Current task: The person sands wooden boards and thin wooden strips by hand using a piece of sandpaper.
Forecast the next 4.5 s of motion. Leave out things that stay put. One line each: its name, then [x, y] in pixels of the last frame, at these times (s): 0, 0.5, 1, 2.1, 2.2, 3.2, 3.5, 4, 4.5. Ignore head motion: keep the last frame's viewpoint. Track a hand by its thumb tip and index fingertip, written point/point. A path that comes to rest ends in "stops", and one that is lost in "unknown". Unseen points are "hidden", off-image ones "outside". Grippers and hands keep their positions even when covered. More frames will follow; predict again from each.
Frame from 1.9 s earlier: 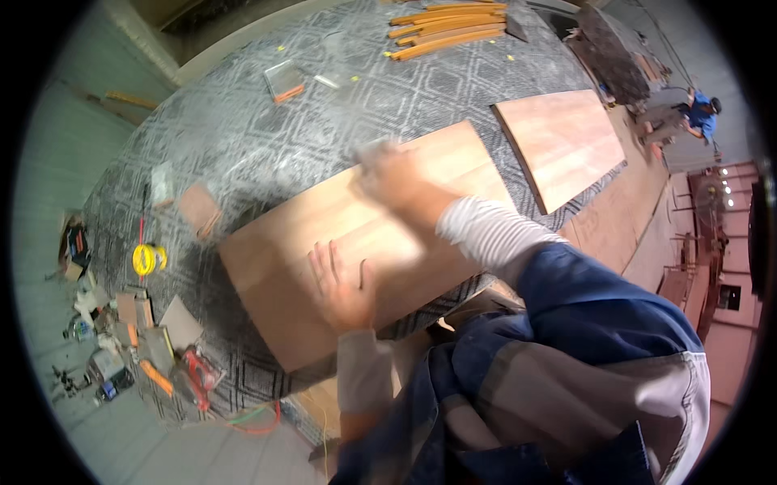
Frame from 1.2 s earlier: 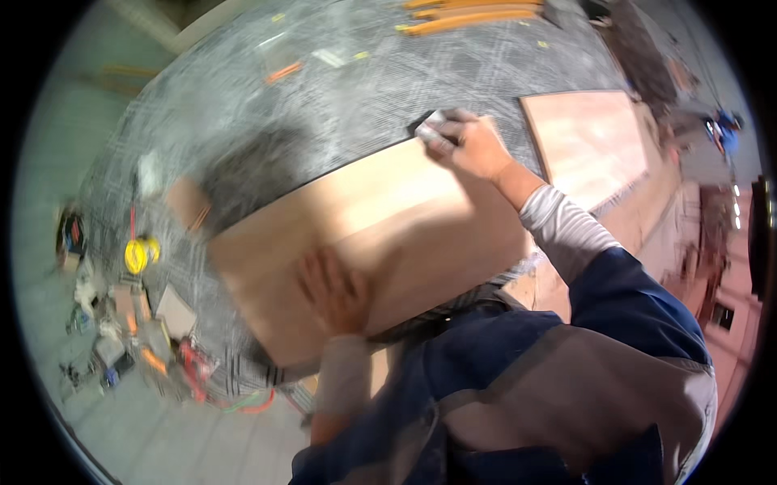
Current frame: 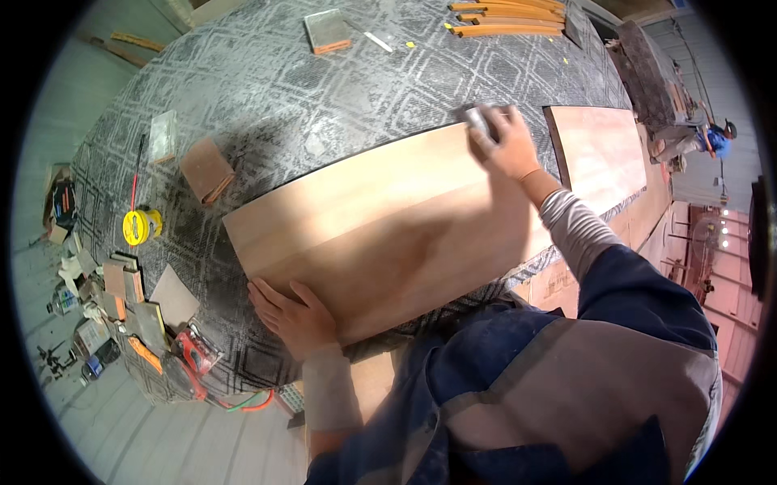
grey sandpaper block: [480, 125] [425, 135] [498, 120] [235, 277] [245, 277] [466, 190] [266, 277] [249, 274] [282, 214]
left hand: [295, 285]/[259, 281] [276, 295]/[246, 290] [267, 289]/[236, 284] [298, 333]/[274, 309] [297, 333]/[273, 310] [284, 334]/[253, 316] [316, 340]/[272, 313] [315, 338]/[282, 315] [313, 340]/[282, 320]
right hand: [474, 132]/[474, 113] [417, 141]/[419, 107] [487, 125]/[493, 99] [243, 294]/[225, 254] [251, 288]/[233, 248] [449, 193]/[471, 165] [273, 294]/[258, 262] [252, 274]/[240, 242] [269, 229]/[264, 194]

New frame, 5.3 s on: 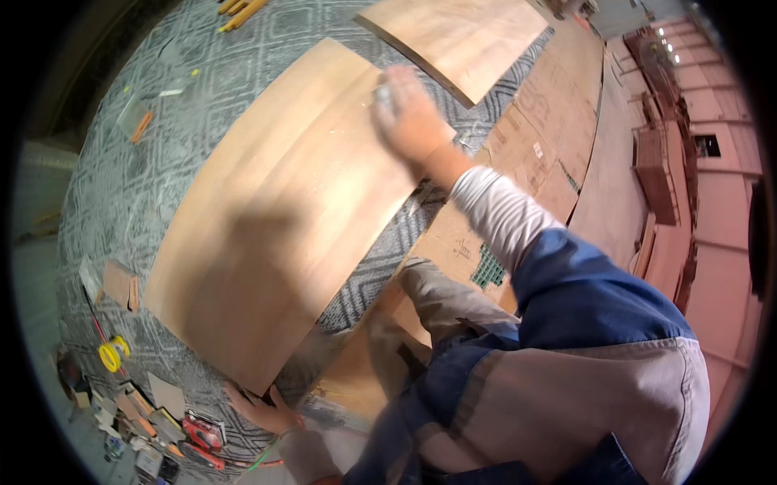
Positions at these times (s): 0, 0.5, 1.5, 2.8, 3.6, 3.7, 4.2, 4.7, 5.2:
grey sandpaper block: [387, 99] [375, 141] [259, 328] [376, 170] [436, 116] [427, 126] [428, 97] [538, 23] [498, 37]
left hand: [264, 385]/[233, 378] [267, 383]/[244, 374] [248, 395]/[247, 382] [203, 337]/[191, 349] [240, 267]/[214, 256] [239, 269]/[214, 259] [318, 124]/[292, 121] [396, 40]/[367, 30] [381, 48]/[357, 40]
right hand: [358, 129]/[364, 94] [360, 156]/[364, 115] [264, 336]/[238, 312] [368, 198]/[361, 175] [423, 144]/[421, 109] [420, 150]/[416, 117] [433, 119]/[433, 92] [531, 21]/[537, 14] [500, 40]/[492, 25]

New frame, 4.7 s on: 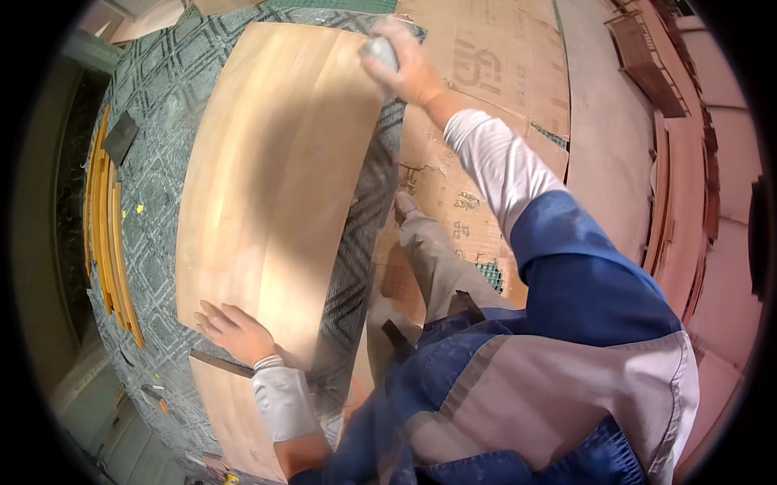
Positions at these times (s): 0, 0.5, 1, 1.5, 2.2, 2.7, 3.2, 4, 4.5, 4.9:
grey sandpaper block: [381, 53] [312, 191] [265, 168] [189, 264] [224, 86] [222, 107] [184, 242] [263, 24] [240, 145] [289, 85]
left hand: [225, 308]/[202, 305] [224, 324]/[205, 319] [231, 328]/[236, 346] [243, 323]/[224, 339] [238, 328]/[226, 343] [270, 345]/[277, 352] [298, 349]/[282, 351] [302, 365]/[287, 362] [310, 371]/[292, 375] [307, 362]/[284, 365]
right hand: [366, 63]/[371, 35] [317, 192]/[297, 161] [267, 167]/[245, 142] [197, 283]/[200, 273] [215, 111]/[213, 97] [211, 128]/[196, 101] [195, 270]/[171, 254] [256, 49]/[246, 23] [242, 150]/[222, 121] [276, 106]/[266, 75]

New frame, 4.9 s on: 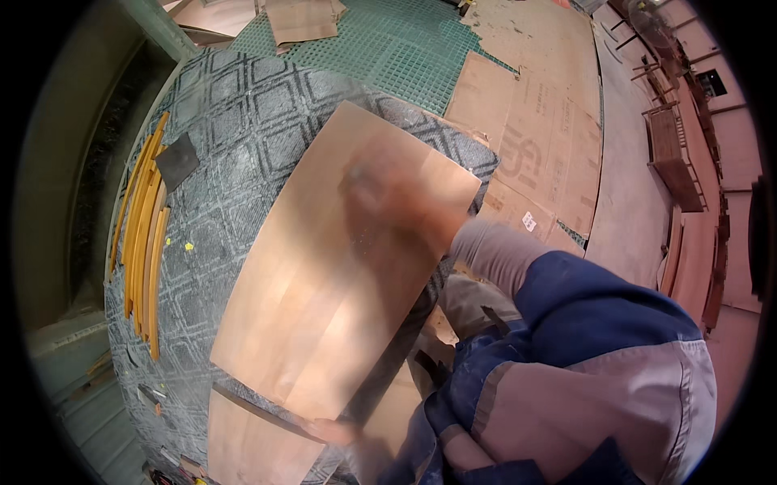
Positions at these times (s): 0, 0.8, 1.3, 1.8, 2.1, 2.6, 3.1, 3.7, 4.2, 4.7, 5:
grey sandpaper block: [367, 184] [255, 370] [288, 350] [322, 348] [333, 389] [318, 414] [258, 374] [325, 198] [390, 133] [331, 242] [398, 147]
left hand: [323, 417]/[298, 414] [332, 404]/[299, 408] [353, 396]/[315, 401] [348, 397]/[312, 403] [343, 400]/[313, 403] [343, 401]/[316, 402] [345, 406]/[317, 403] [320, 418]/[299, 414] [333, 311]/[300, 297] [323, 315]/[295, 301] [323, 313]/[294, 298]
right hand: [351, 202]/[346, 166] [260, 385]/[236, 356] [291, 375]/[267, 356] [319, 367]/[296, 352] [334, 388]/[311, 382] [337, 406]/[313, 409] [282, 367]/[273, 363] [313, 235]/[308, 223] [380, 159]/[387, 138] [352, 237]/[341, 213] [394, 182]/[387, 162]

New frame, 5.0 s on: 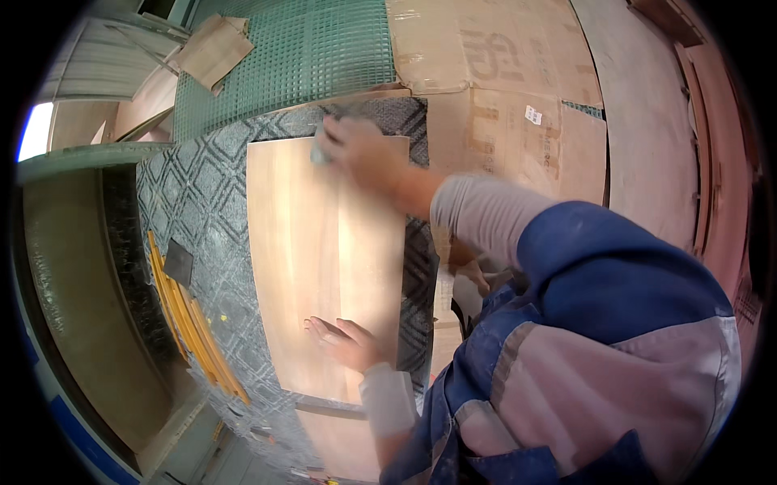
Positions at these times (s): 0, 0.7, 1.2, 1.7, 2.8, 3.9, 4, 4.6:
grey sandpaper block: [325, 145] [389, 178] [401, 148] [396, 305] [388, 418] [307, 440] [306, 440] [309, 450]
left hand: [337, 320]/[311, 317] [336, 322]/[311, 319] [400, 282]/[362, 274] [398, 408]/[380, 405] [449, 428]/[439, 428] [409, 481]/[408, 482] [410, 483]/[409, 484] outside
right hand: [339, 180]/[324, 165] [398, 197]/[384, 172] [409, 181]/[390, 159] [417, 315]/[395, 326] [405, 410]/[377, 422] [315, 431]/[297, 437] [315, 432]/[298, 437] outside

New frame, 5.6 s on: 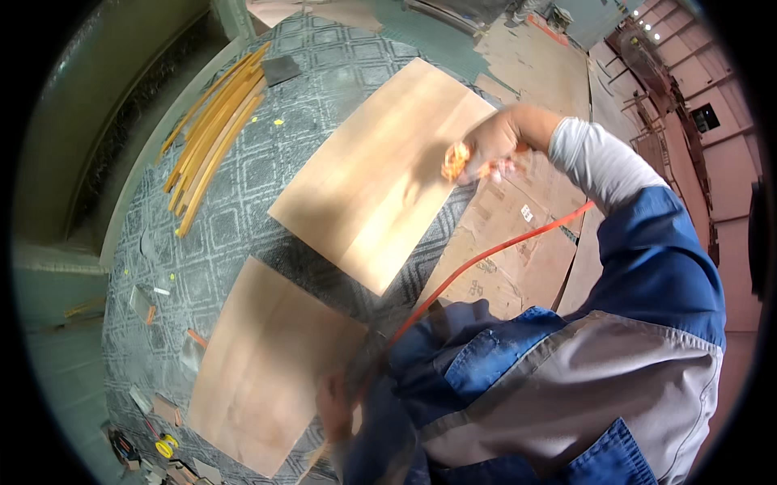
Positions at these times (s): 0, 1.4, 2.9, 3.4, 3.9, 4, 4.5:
orange air blow gun with hose: [458, 161] [217, 412] outside [317, 389] outside outside outside
right hand: [472, 136]/[477, 132] [252, 386]/[258, 370] [284, 465]/[272, 454] [341, 373]/[354, 352] [346, 443]/[368, 430] [348, 468]/[366, 450] outside

